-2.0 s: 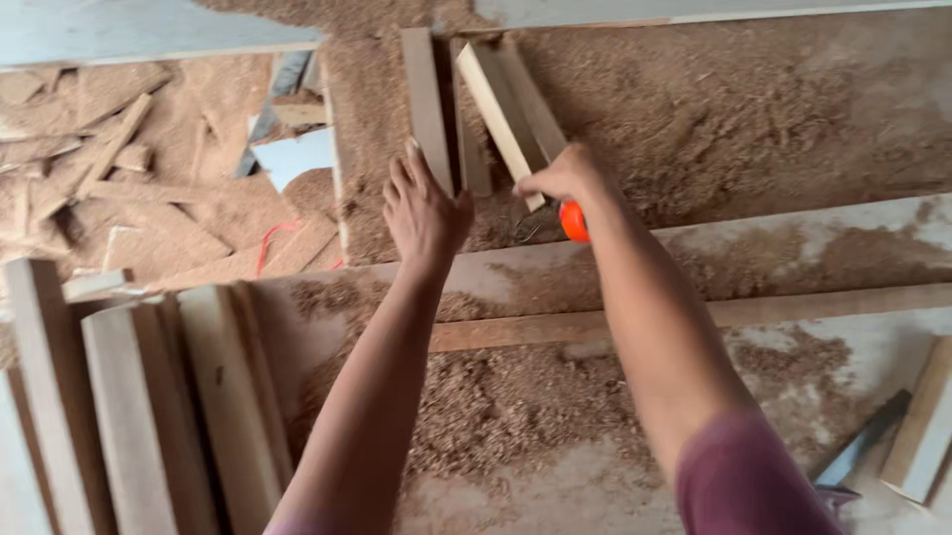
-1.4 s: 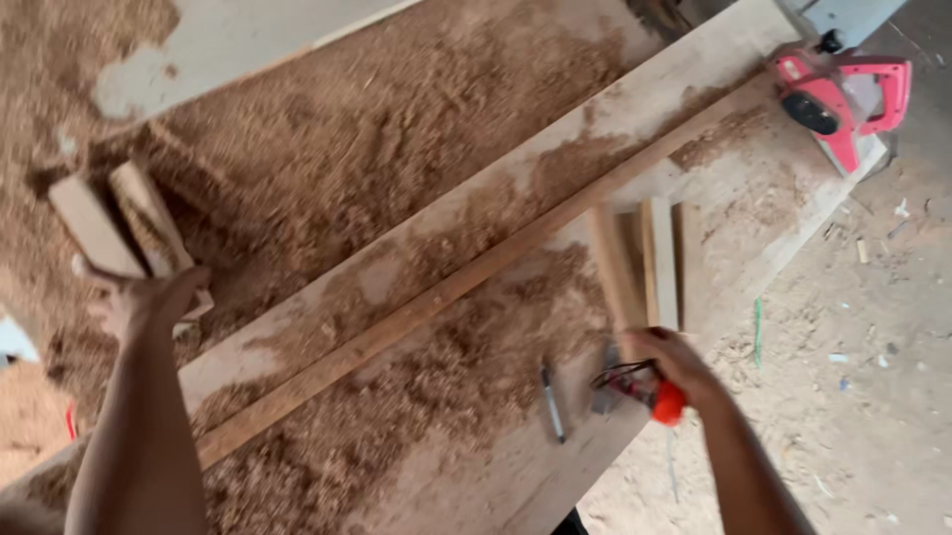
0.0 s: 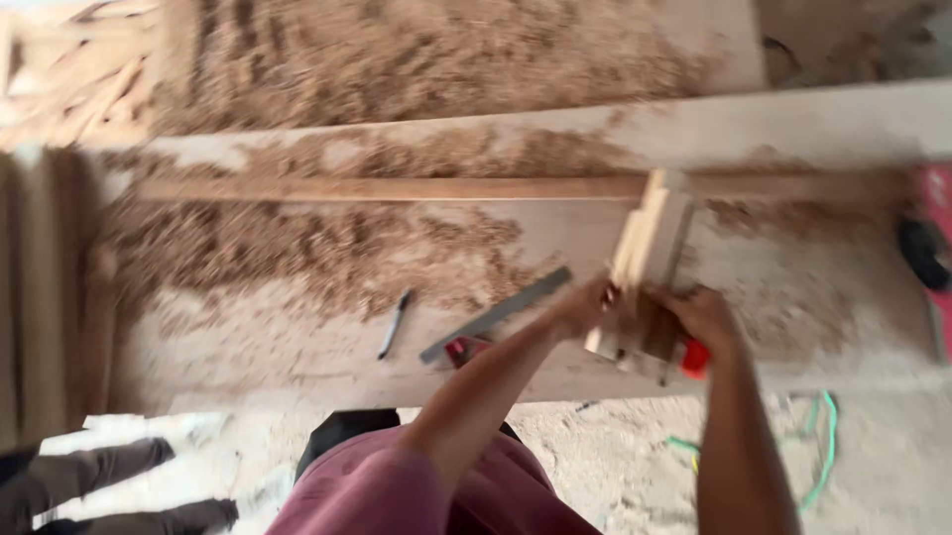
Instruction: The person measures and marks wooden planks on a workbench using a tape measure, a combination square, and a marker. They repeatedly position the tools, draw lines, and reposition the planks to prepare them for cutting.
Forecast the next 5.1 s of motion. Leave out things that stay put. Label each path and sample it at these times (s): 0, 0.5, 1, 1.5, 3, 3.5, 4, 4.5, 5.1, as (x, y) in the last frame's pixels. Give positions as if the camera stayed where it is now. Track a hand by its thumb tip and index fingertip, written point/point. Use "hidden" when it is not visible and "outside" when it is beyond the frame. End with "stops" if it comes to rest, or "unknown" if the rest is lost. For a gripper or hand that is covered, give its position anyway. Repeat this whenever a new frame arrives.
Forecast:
orange tape measure: (695, 358) (480, 439) (373, 339) (283, 255) (639, 248) (599, 248) (599, 248) (610, 241) (613, 248)
combination square with red head: (479, 327) (479, 327) (479, 327) (479, 327) (479, 327) (479, 327) (474, 340) (454, 316) (450, 308)
pair of short wooden blocks: (640, 260) (601, 249) stops
pair of short wooden blocks: (665, 305) (613, 326) stops
left hand: (642, 314)/(629, 270) (351, 352)/(344, 357) (33, 373)/outside (45, 343)/outside (277, 322)/(269, 283) (300, 309)/(296, 284) (427, 369)/(423, 364) (432, 348)/(435, 344) (414, 347)/(410, 332)
right hand: (643, 287)/(658, 306) (481, 343)/(458, 369) (419, 379)/(425, 371) (330, 258)/(332, 252) (636, 242)/(667, 217) (526, 305)/(556, 281) (460, 380)/(475, 344) (568, 269)/(597, 225) (599, 255)/(617, 236)

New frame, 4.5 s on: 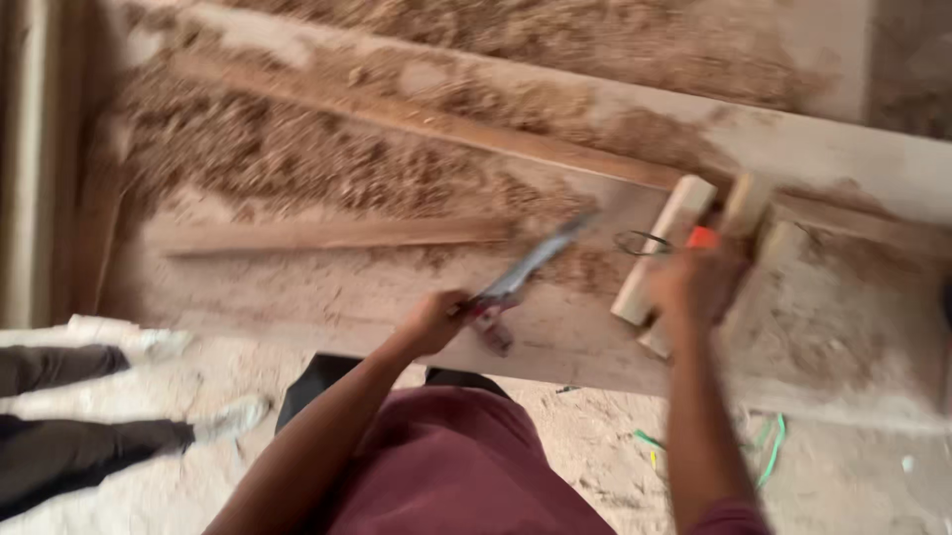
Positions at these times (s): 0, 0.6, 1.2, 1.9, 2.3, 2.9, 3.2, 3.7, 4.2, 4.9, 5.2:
orange tape measure: (701, 241) (687, 248) (326, 295) (336, 308) (382, 297) (345, 278) stops
combination square with red head: (513, 282) (513, 273) (508, 274) (508, 274) (508, 274) (501, 281) (240, 316) (156, 310) (141, 347) (116, 363) (46, 282)
reddish-brown wooden plank: (339, 235) (339, 235) (339, 235) (339, 235) (339, 235) (339, 235) (339, 235) (339, 235) (339, 235) (359, 235) (260, 203)
left hand: (475, 310)/(478, 306) (461, 305)/(457, 288) (332, 310)/(337, 289) (256, 320)/(249, 306) (321, 297)/(308, 286) (374, 312)/(371, 288) (180, 412)/(258, 272) (200, 397)/(151, 382) (135, 348)/(185, 322) (149, 340)/(160, 306) (88, 252)/(110, 226)
right hand: (633, 259)/(679, 220) (664, 251)/(690, 236) (369, 298)/(374, 266) (354, 319)/(373, 303) (412, 301)/(447, 285) (459, 321)/(512, 285) (257, 357)/(285, 289) (236, 306)/(215, 304) (220, 333)/(215, 314) (326, 256)/(322, 211) (299, 266)/(308, 225)

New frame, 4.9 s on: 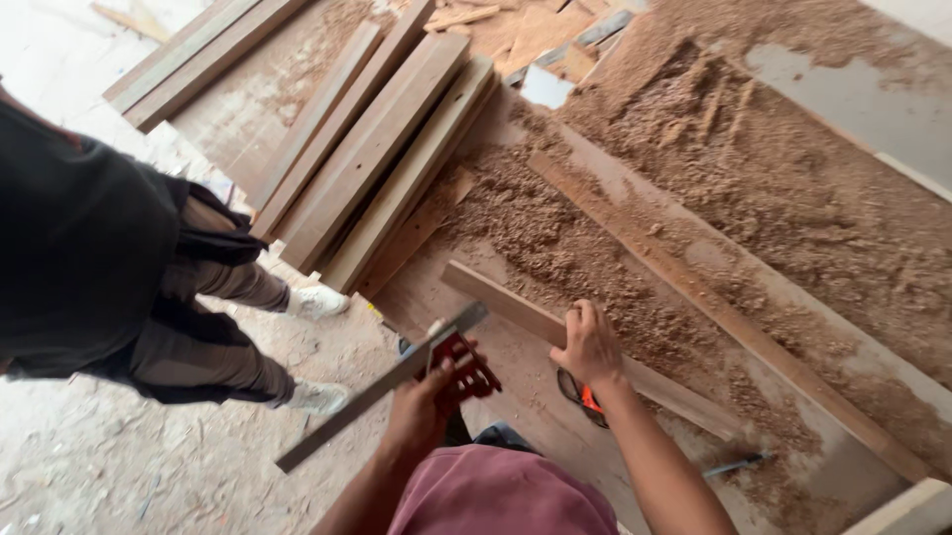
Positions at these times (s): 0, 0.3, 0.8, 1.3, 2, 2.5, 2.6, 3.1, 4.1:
combination square with red head: (416, 364) (440, 296) (494, 231) (537, 247) (506, 316) (527, 349) (537, 360) (605, 299) (623, 361)
reddish-brown wooden plank: (595, 349) (573, 302) (648, 353) (649, 371) (661, 414) (679, 449) (694, 455) (777, 422) (801, 478)
left hand: (447, 361)/(456, 334) (482, 293)/(490, 276) (557, 245)/(571, 230) (609, 274)/(617, 224) (589, 357)/(601, 312) (608, 397)/(632, 365) (616, 402)/(638, 364) (697, 365)/(704, 323) (831, 488)/(835, 423)
right hand: (553, 347)/(571, 312) (572, 364)/(592, 334) (643, 382)/(628, 365) (652, 400)/(629, 365) (658, 436)/(644, 371) (670, 437)/(654, 362) (681, 433)/(668, 354) (797, 413)/(784, 302) outside/(857, 353)

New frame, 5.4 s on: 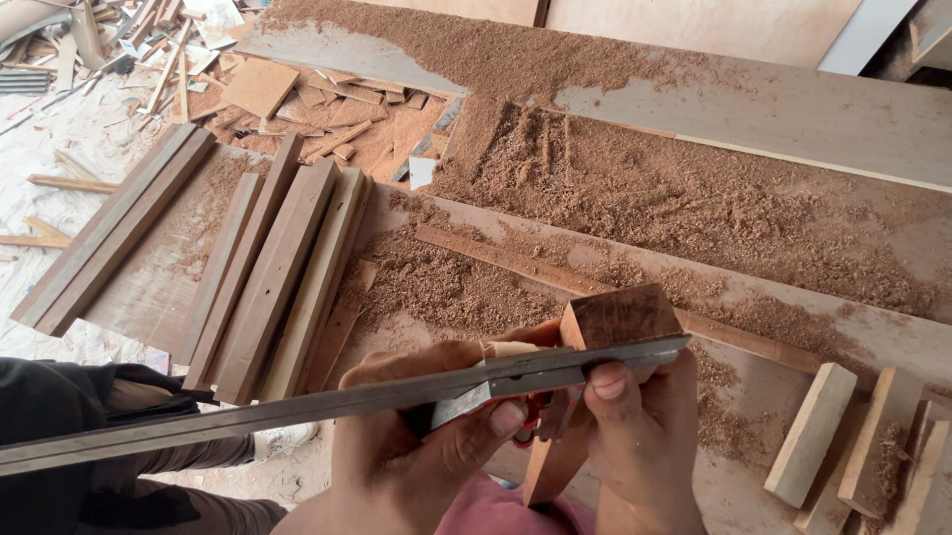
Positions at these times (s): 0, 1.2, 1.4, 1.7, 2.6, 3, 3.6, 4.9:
combination square with red head: (409, 394) (414, 259) (455, 185) (513, 238) (562, 249) (547, 245) (524, 242) (523, 243)
reddish-brown wooden plank: (580, 409) (565, 365) (554, 355) (522, 408) (535, 421) (543, 404) (530, 404) (530, 400)
left hand: (512, 414)/(511, 359) (531, 291)/(535, 247) (559, 246)/(563, 210) (567, 287)/(571, 276) (592, 300)/(598, 290) (583, 300)/(595, 293) (564, 297)/(572, 290) (563, 296)/(572, 290)
right hand: (611, 380)/(574, 344) (622, 267)/(569, 256) (636, 241)/(590, 228) (614, 299)/(577, 288) (661, 332)/(603, 295) (670, 344)/(593, 294) (629, 333)/(580, 303) (630, 332)/(583, 302)

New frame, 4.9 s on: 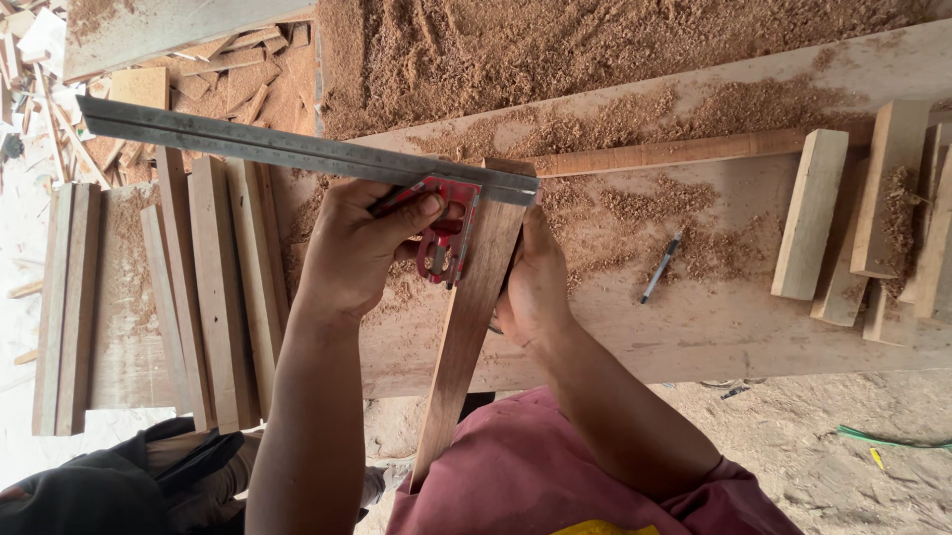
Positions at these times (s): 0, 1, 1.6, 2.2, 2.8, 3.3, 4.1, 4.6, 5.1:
combination square with red head: (357, 160) (385, 175) (367, 190) (361, 186) (355, 169) (354, 288) (406, 334) (411, 314) (488, 285)
reddish-brown wooden plank: (467, 320) (484, 328) (487, 329) (487, 325) (494, 301) (548, 246) (449, 283) stops
left hand: (434, 200)/(446, 187) (472, 219)/(482, 205) (463, 233)/(473, 212) (457, 231)/(467, 208) (406, 204)/(417, 188) (370, 294)/(381, 285) (440, 341)/(445, 339) (449, 315)/(458, 307) (500, 294)/(483, 269)
right hand: (540, 201)/(485, 189) (553, 219)/(496, 204) (542, 228)/(495, 219) (535, 240)/(500, 218) (547, 220)/(528, 189) (701, 187)/(685, 175) (554, 241)/(544, 252) (520, 314)/(513, 313) (529, 310)/(521, 327)

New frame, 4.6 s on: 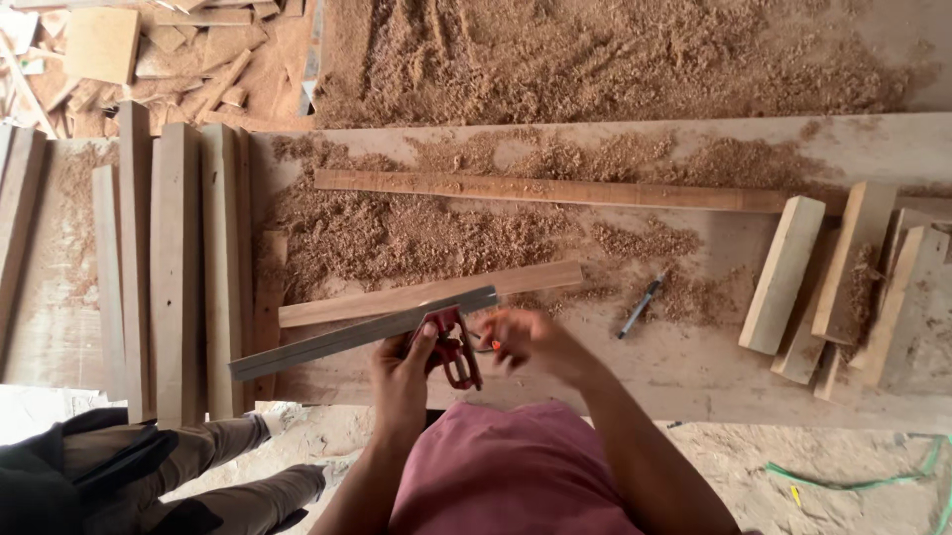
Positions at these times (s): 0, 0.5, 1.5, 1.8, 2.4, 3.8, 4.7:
combination square with red head: (390, 325) (472, 304) (535, 293) (477, 265) (541, 351) (587, 364) (568, 326)
reddish-brown wooden plank: (428, 294) (428, 294) (428, 294) (428, 294) (428, 294) (428, 294) (413, 308)
left hand: (429, 331)/(439, 323) (485, 317)/(471, 290) (541, 287)/(553, 271) (551, 310)/(566, 311) (525, 323)/(530, 280) (546, 349)/(552, 322) (547, 297)/(560, 282)
right hand: (500, 337)/(491, 333) (508, 332)/(497, 348) (536, 323)/(549, 309) (535, 356)/(529, 346) (638, 341)/(574, 333) (582, 387)/(601, 350) (570, 338)/(575, 312)

